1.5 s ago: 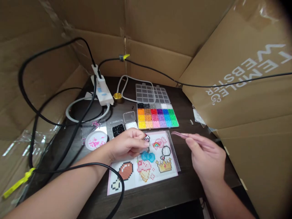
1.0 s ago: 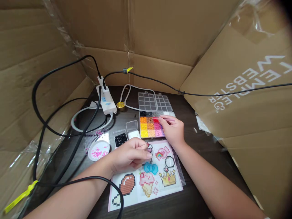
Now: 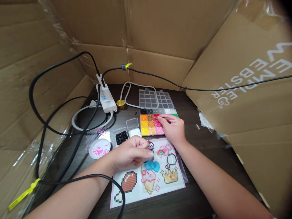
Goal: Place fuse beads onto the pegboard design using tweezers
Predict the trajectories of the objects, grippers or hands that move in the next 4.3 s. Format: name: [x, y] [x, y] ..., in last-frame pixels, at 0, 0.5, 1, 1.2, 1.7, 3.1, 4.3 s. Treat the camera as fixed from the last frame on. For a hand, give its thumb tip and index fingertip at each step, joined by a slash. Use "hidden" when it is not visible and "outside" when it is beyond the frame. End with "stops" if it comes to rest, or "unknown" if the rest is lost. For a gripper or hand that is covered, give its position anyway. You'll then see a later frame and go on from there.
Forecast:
pink tweezers: [165, 118] [165, 119] [177, 119] [197, 137] [197, 163] [194, 163] [175, 116]
right hand: [158, 117]/[158, 117] [158, 117]/[158, 117] [169, 116]/[170, 116] [187, 134]/[187, 133] [188, 158]/[185, 156] [185, 160]/[184, 157] [166, 112]/[167, 113]

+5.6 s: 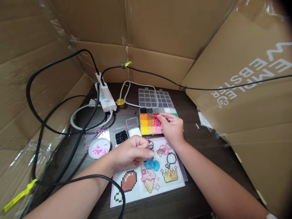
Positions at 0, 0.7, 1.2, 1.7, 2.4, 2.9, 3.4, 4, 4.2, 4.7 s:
pink tweezers: [165, 117] [201, 141] [195, 162] [194, 162] [193, 161] [203, 151] [166, 118] [164, 117] [164, 117] [169, 117]
right hand: [158, 115]/[158, 115] [193, 137]/[192, 136] [187, 157]/[184, 155] [185, 157]/[182, 155] [185, 156]/[182, 154] [195, 146]/[193, 144] [158, 114]/[159, 115] [157, 114]/[157, 114] [156, 114]/[157, 114] [160, 112]/[162, 112]

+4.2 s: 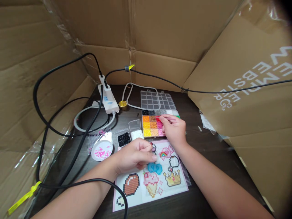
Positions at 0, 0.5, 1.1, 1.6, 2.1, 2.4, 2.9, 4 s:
pink tweezers: [167, 119] [172, 119] [201, 162] [199, 165] [198, 164] [199, 165] [202, 132] [168, 120]
right hand: [159, 116]/[160, 116] [163, 115]/[164, 115] [195, 158]/[193, 158] [191, 159]/[189, 158] [190, 160]/[187, 158] [190, 159]/[188, 158] [191, 131]/[190, 129] [160, 118]/[161, 118]

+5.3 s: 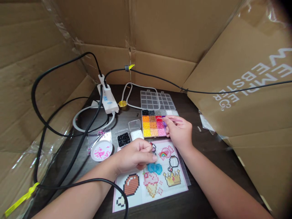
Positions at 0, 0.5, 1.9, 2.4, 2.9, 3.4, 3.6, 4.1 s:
pink tweezers: [172, 120] [205, 159] [198, 165] [197, 164] [198, 164] [198, 164] [197, 164] [200, 163]
right hand: [163, 117]/[164, 117] [196, 153]/[192, 152] [191, 161]/[187, 158] [191, 161]/[187, 159] [190, 160]/[187, 159] [190, 160]/[187, 159] [190, 160]/[187, 159] [193, 158]/[191, 156]

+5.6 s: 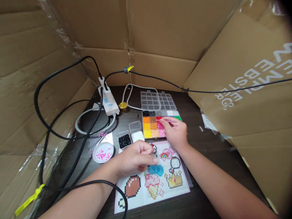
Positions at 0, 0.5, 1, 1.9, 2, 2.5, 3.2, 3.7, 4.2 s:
pink tweezers: [168, 122] [168, 121] [167, 121] [211, 158] [214, 167] [206, 170] [206, 169] [201, 170] [199, 168]
left hand: [162, 161]/[139, 155] [162, 161]/[139, 155] [161, 161]/[139, 156] [162, 161]/[141, 155] [163, 160]/[142, 156] [160, 148]/[143, 159] [162, 151]/[143, 159] [163, 152]/[143, 159] [165, 154]/[143, 160]
right hand: [161, 119]/[160, 120] [161, 119]/[160, 120] [161, 119]/[159, 120] [203, 152]/[202, 154] [203, 162]/[203, 162] [196, 164]/[196, 164] [196, 163]/[195, 162] [191, 164]/[188, 162] [188, 163]/[185, 160]

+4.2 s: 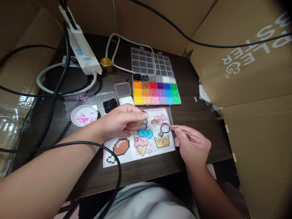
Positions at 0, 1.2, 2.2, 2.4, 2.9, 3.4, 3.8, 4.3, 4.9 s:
pink tweezers: [185, 132] [210, 101] [165, 84] [160, 84] [158, 84] [159, 84] [186, 86] [184, 131] [183, 131]
left hand: [153, 117]/[128, 124] [150, 115]/[127, 123] [145, 115]/[125, 124] [146, 116]/[124, 124] [147, 116]/[125, 124] [148, 116]/[125, 124] stops
right hand: [175, 128]/[173, 125] [203, 96]/[199, 98] [155, 81]/[155, 82] [152, 81]/[151, 82] [150, 81]/[150, 83] [150, 81]/[151, 83] [179, 83]/[176, 85] [177, 128]/[174, 127] [174, 128]/[171, 126]

